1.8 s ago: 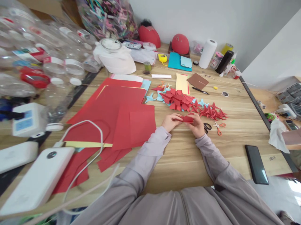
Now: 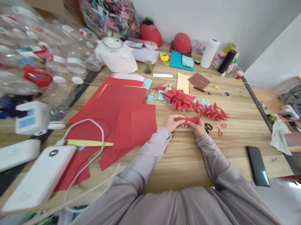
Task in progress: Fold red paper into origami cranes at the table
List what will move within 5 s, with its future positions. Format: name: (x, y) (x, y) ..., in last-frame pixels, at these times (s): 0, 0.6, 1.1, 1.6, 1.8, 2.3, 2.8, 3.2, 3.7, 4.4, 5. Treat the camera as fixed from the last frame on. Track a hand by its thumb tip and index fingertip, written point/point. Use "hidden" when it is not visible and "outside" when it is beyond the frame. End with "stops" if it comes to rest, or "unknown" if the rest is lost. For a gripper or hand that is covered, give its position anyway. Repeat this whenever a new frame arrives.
left hand: (187, 121)/(186, 118) (186, 123)/(185, 120) (186, 121)/(185, 119) (184, 120)/(185, 118) (183, 119)/(185, 118) (180, 118)/(185, 117) (185, 118)/(186, 117) (183, 119)/(185, 117) (181, 117)/(184, 116) (187, 121)/(186, 120) (186, 122)/(185, 120)

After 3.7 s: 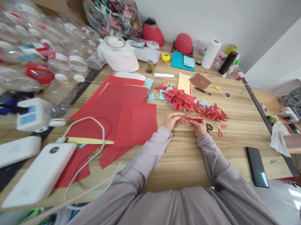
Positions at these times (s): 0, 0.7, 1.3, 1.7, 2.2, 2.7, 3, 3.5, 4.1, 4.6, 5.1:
left hand: (181, 117)/(185, 115) (187, 121)/(187, 119) (186, 122)/(186, 120) (188, 123)/(188, 121) (188, 123)/(188, 120) (188, 122)/(187, 119) (187, 122)/(187, 120) (188, 123)/(187, 121) (187, 121)/(186, 120) (189, 119)/(188, 120) (189, 122)/(186, 123)

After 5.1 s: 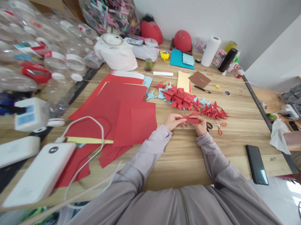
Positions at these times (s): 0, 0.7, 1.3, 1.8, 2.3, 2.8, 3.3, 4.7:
folded red paper piece: (191, 119) (191, 119) (191, 118) (189, 117) (190, 121) (190, 124) stops
right hand: (189, 121)/(189, 118) (188, 122)/(188, 121) (190, 123)/(195, 107) (190, 120)/(194, 108) (187, 121)/(189, 116) (186, 123)/(186, 122) (186, 124)/(186, 123) (187, 124)/(190, 123)

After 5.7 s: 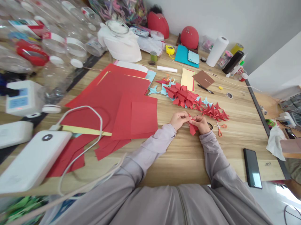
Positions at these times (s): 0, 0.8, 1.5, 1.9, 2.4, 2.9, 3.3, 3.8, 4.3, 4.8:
left hand: (194, 118)/(189, 121) (192, 115)/(191, 120) (191, 114)/(191, 118) (189, 116)/(189, 114) (188, 118)/(188, 115) (188, 119)/(188, 119) (187, 116)/(188, 115) (190, 117)/(188, 119) (191, 115)/(189, 118) (193, 120)/(189, 122)

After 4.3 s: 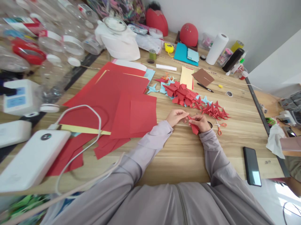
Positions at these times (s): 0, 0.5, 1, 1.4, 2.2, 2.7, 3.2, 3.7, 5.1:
folded red paper piece: (193, 126) (194, 127) (194, 127) (193, 126) (193, 127) (192, 119) (195, 119) (193, 116) (192, 113)
left hand: (190, 114)/(188, 117) (192, 119)/(188, 120) (191, 115)/(189, 121) (188, 109)/(187, 115) (191, 116)/(187, 118) (188, 114)/(188, 112) (190, 119)/(190, 117) (189, 115)/(187, 115) (189, 117)/(182, 115)
right hand: (189, 121)/(189, 120) (189, 122)/(189, 122) (189, 121)/(189, 123) (188, 121)/(189, 122) (188, 121)/(188, 120) (191, 118)/(191, 112) (198, 112)/(192, 112) (191, 117)/(192, 114) (199, 113)/(197, 109)

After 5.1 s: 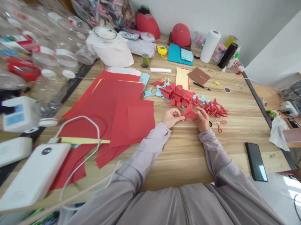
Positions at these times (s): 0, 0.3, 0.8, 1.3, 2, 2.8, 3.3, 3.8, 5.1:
left hand: (187, 118)/(179, 116) (190, 118)/(182, 117) (190, 119)/(183, 118) (191, 120)/(184, 119) (191, 122)/(185, 122) (192, 122)/(185, 120) (190, 120)/(184, 117) (189, 120)/(183, 117) (189, 118)/(182, 114)
right hand: (197, 112)/(194, 109) (186, 119)/(187, 117) (187, 117)/(189, 119) (187, 117)/(189, 119) (193, 113)/(195, 118) (190, 115)/(191, 118) (194, 113)/(193, 117) (189, 116)/(190, 120) (192, 114)/(193, 118)

